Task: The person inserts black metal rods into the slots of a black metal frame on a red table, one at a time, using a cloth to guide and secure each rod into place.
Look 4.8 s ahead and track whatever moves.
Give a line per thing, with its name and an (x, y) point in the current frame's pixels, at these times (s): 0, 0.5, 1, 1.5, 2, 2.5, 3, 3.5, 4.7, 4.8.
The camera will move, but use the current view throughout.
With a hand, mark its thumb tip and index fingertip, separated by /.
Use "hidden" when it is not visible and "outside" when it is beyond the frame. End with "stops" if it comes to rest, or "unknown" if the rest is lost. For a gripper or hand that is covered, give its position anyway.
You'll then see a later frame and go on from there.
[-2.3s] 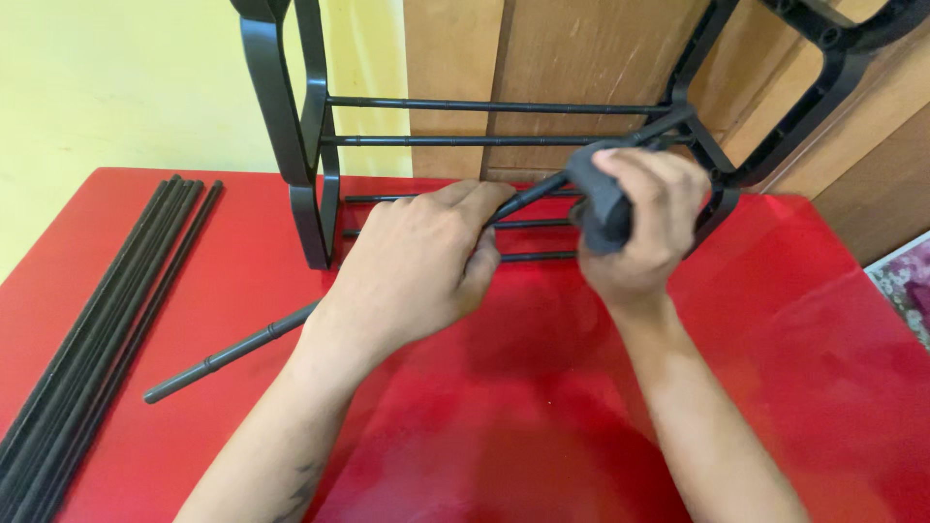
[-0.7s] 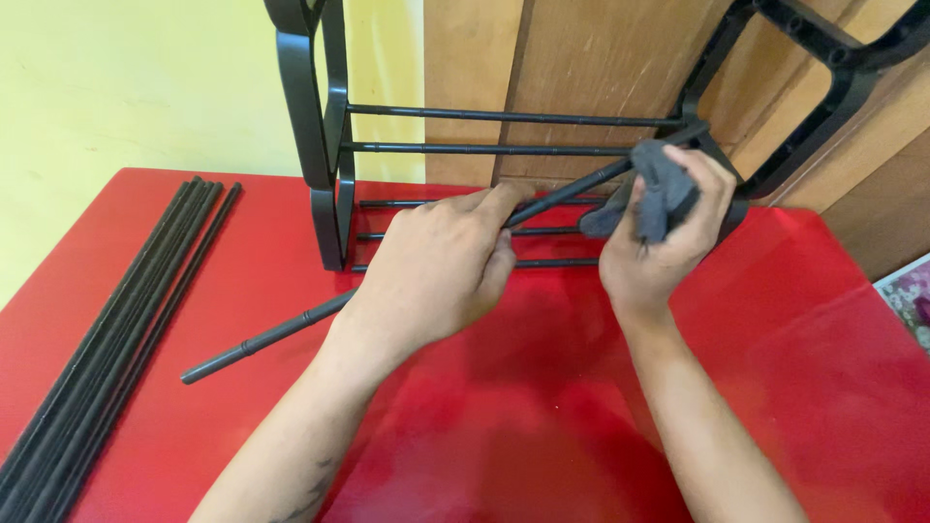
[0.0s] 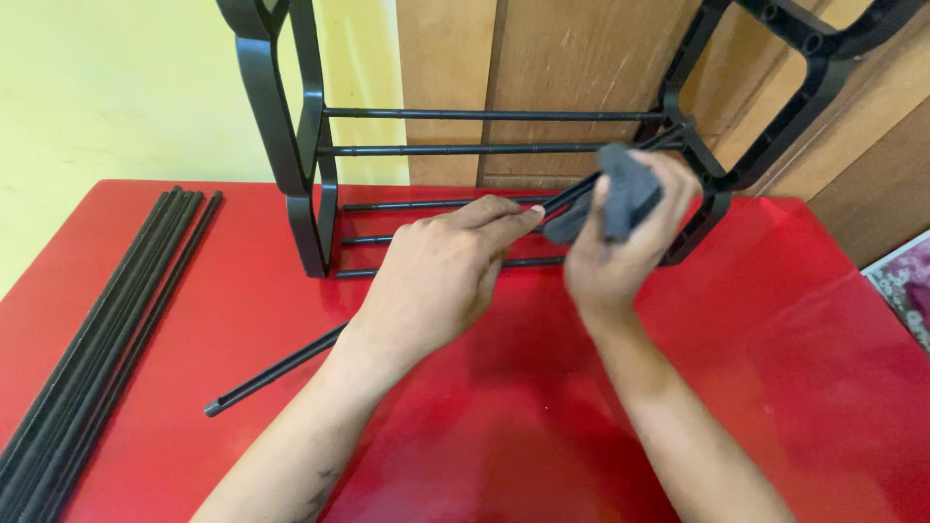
black rod: (448, 267) (448, 268) (435, 269) (470, 245) (513, 249) (542, 252) (507, 258) (516, 230) (490, 248) (505, 254)
gray and yellow cloth: (618, 196) (659, 182) (648, 182) (637, 188) (642, 187) (664, 195) (682, 186) (705, 175) (665, 192) (675, 190)
left hand: (498, 246)/(535, 211) (502, 248)/(532, 210) (494, 241)/(518, 215) (502, 232)/(534, 195) (527, 259)/(567, 211) (526, 267)/(562, 225) (528, 258)/(524, 252) (505, 244)/(493, 226) (521, 247)/(511, 240) (537, 251)/(521, 248)
right hand: (604, 176)/(631, 161) (638, 161)/(665, 154) (626, 161)/(653, 153) (635, 168)/(652, 152) (704, 140)/(664, 141) (747, 147)/(711, 148) (770, 142)/(728, 141) (810, 134)/(742, 130) (732, 138)/(690, 151) (737, 137)/(699, 152)

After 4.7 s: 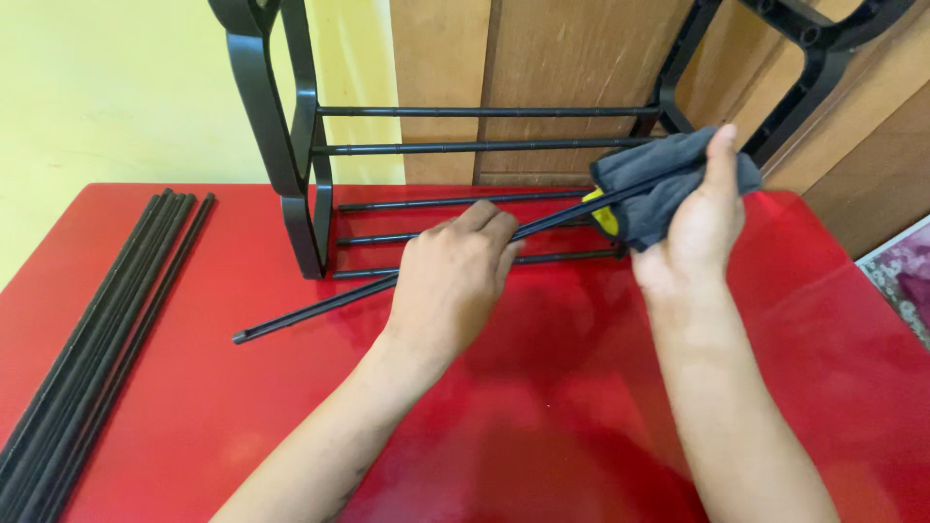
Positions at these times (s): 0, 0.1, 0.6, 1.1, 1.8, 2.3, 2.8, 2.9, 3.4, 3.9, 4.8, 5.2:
black rod: (487, 244) (502, 249) (514, 259) (495, 255) (662, 205) (600, 205) (626, 209) (635, 215) (582, 206) (577, 226) (580, 195) (556, 101)
gray and yellow cloth: (661, 186) (671, 185) (674, 190) (643, 188) (808, 170) (610, 195) (603, 204) (588, 222) (632, 190) (581, 221) (656, 175) (617, 188)
left hand: (518, 243)/(507, 236) (534, 247)/(518, 244) (530, 248)/(514, 284) (515, 241)/(497, 273) (564, 235)/(554, 225) (550, 223)/(532, 177) (524, 219)/(492, 227) (527, 224)/(505, 224) (484, 203)/(450, 217) (514, 222)/(498, 199) (463, 195)/(433, 208) (455, 161)/(448, 197)
right hand: (728, 131)/(686, 145) (732, 130)/(695, 146) (725, 127)/(701, 146) (677, 135)/(660, 156) (895, 127)/(843, 132) (559, 198)/(565, 162) (558, 190)/(566, 179) (545, 200)/(546, 185) (575, 176)/(590, 164) (540, 216)/(551, 192) (605, 162)/(648, 141) (616, 194)/(648, 159)

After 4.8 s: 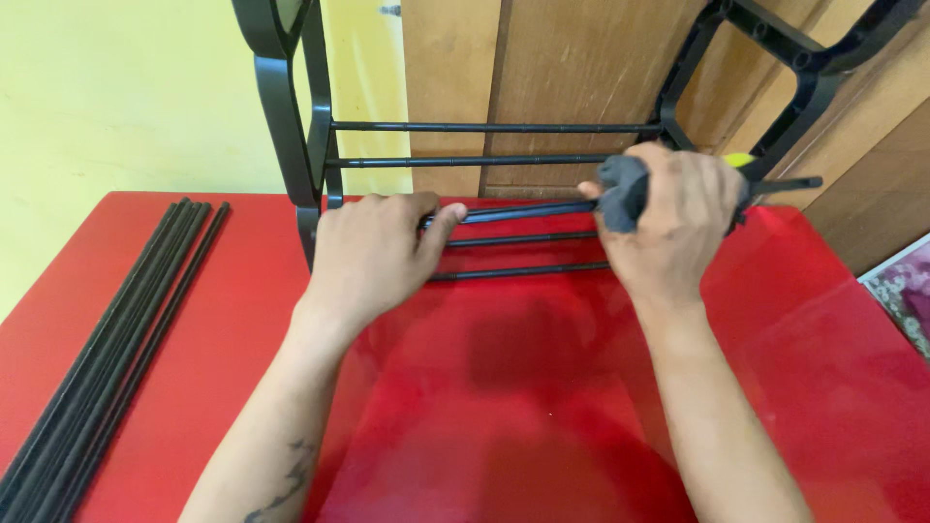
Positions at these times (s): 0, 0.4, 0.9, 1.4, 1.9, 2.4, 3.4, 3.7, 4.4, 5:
black rod: (574, 208) (543, 120) (699, 167) (719, 173) (727, 169) (695, 174) (652, 198) (657, 187) (684, 181) (510, 272)
gray and yellow cloth: (647, 189) (610, 201) (602, 218) (634, 213) (658, 200) (588, 230) (627, 208) (627, 204) (628, 207) (608, 216)
left hand: (461, 208)/(433, 221) (454, 175)/(448, 210) (538, 242)/(530, 262) (536, 258)/(485, 311) (520, 253)/(459, 301) (523, 250)/(506, 275) (516, 249)/(507, 233) (521, 251)/(533, 224) (511, 256)/(522, 305) (530, 262)/(515, 276)
right hand: (598, 176)/(638, 157) (609, 206)/(640, 173) (638, 180)/(627, 176) (674, 177)/(661, 167) (705, 158)/(684, 156) (630, 184)/(606, 195) (676, 174)/(649, 169) (685, 163)/(647, 167) (686, 160)/(651, 183) (658, 168)/(624, 175)

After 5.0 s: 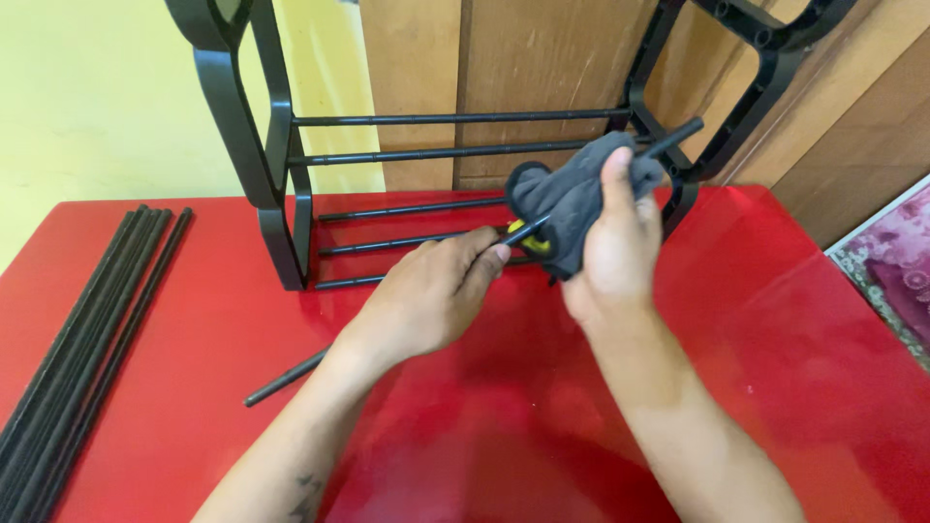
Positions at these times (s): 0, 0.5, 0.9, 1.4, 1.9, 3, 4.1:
black rod: (477, 261) (445, 260) (424, 280) (102, 399) (165, 351) (139, 357) (139, 357)
gray and yellow cloth: (578, 200) (605, 196) (596, 177) (279, 336) (236, 327) (359, 181) (701, 154)
left hand: (502, 251)/(489, 266) (494, 254)/(486, 247) (364, 340)/(383, 270) (88, 435)/(93, 406) (171, 338)/(168, 338) (281, 177)/(227, 142) (407, 160)/(340, 134)
right hand: (625, 150)/(592, 158) (659, 159)/(620, 160) (656, 147)/(612, 136) (241, 376)/(261, 329) (207, 354)/(165, 307) (335, 188)/(307, 152) (659, 105)/(688, 124)

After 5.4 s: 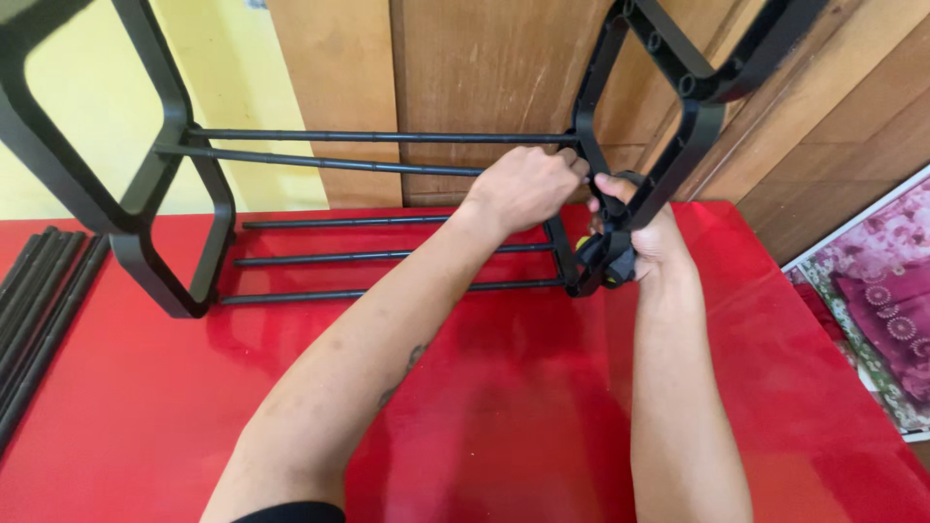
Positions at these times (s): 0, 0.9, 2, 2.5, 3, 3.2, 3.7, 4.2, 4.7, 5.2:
black rod: (378, 166) (372, 160) (363, 157) (350, 141) (566, 222) (498, 264) (386, 271) (368, 253) (363, 282) (307, 304)
gray and yellow cloth: (616, 250) (611, 250) (612, 247) (621, 248) (805, 181) (674, 192) (515, 205) (452, 187) (529, 182) (508, 171)
left hand: (562, 183)/(570, 172) (579, 179)/(566, 183) (582, 174)/(568, 179) (555, 161)/(562, 136) (660, 210)/(769, 132) (592, 250)/(640, 149) (419, 278)/(461, 205) (382, 261)/(413, 193) (388, 273)/(417, 208) (334, 272)/(366, 241)
right hand: (601, 179)/(601, 188) (598, 176)/(599, 186) (602, 171)/(600, 182) (615, 167)/(600, 170) (850, 166)/(827, 144) (723, 175)/(707, 114) (563, 160)/(552, 103) (462, 162)/(453, 121) (538, 181)/(533, 145) (487, 196)/(508, 131)

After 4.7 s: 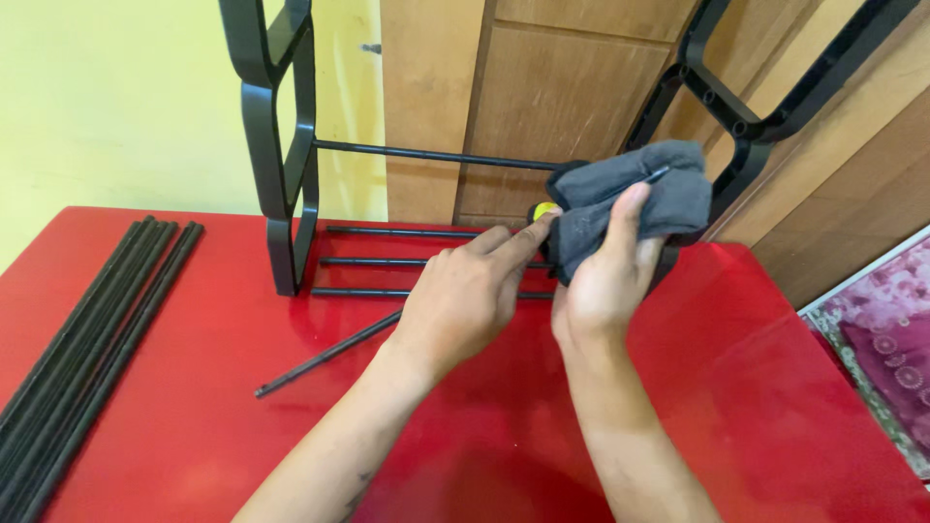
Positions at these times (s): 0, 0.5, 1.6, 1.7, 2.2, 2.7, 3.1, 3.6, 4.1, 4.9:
black rod: (465, 282) (415, 297) (482, 288) (489, 279) (462, 284) (463, 272) (496, 267) (503, 289) (519, 207) (430, 316)
gray and yellow cloth: (628, 200) (615, 191) (652, 207) (677, 206) (631, 207) (574, 219) (645, 207) (660, 211) (577, 199) (612, 275)
left hand: (515, 264)/(547, 213) (484, 256)/(506, 236) (513, 286)/(560, 232) (513, 281)/(557, 231) (503, 270)/(531, 229) (504, 258)/(518, 226) (513, 267)/(522, 234) (531, 279)/(514, 298) (492, 224)/(492, 225) (505, 300)/(491, 302)
right hand: (639, 198)/(630, 174) (592, 210)/(621, 161) (690, 184)/(668, 172) (715, 184)/(689, 173) (665, 189)/(635, 179) (607, 204)/(578, 189) (686, 200)/(644, 178) (700, 192)/(675, 180) (594, 199)/(601, 171) (604, 288)/(619, 258)

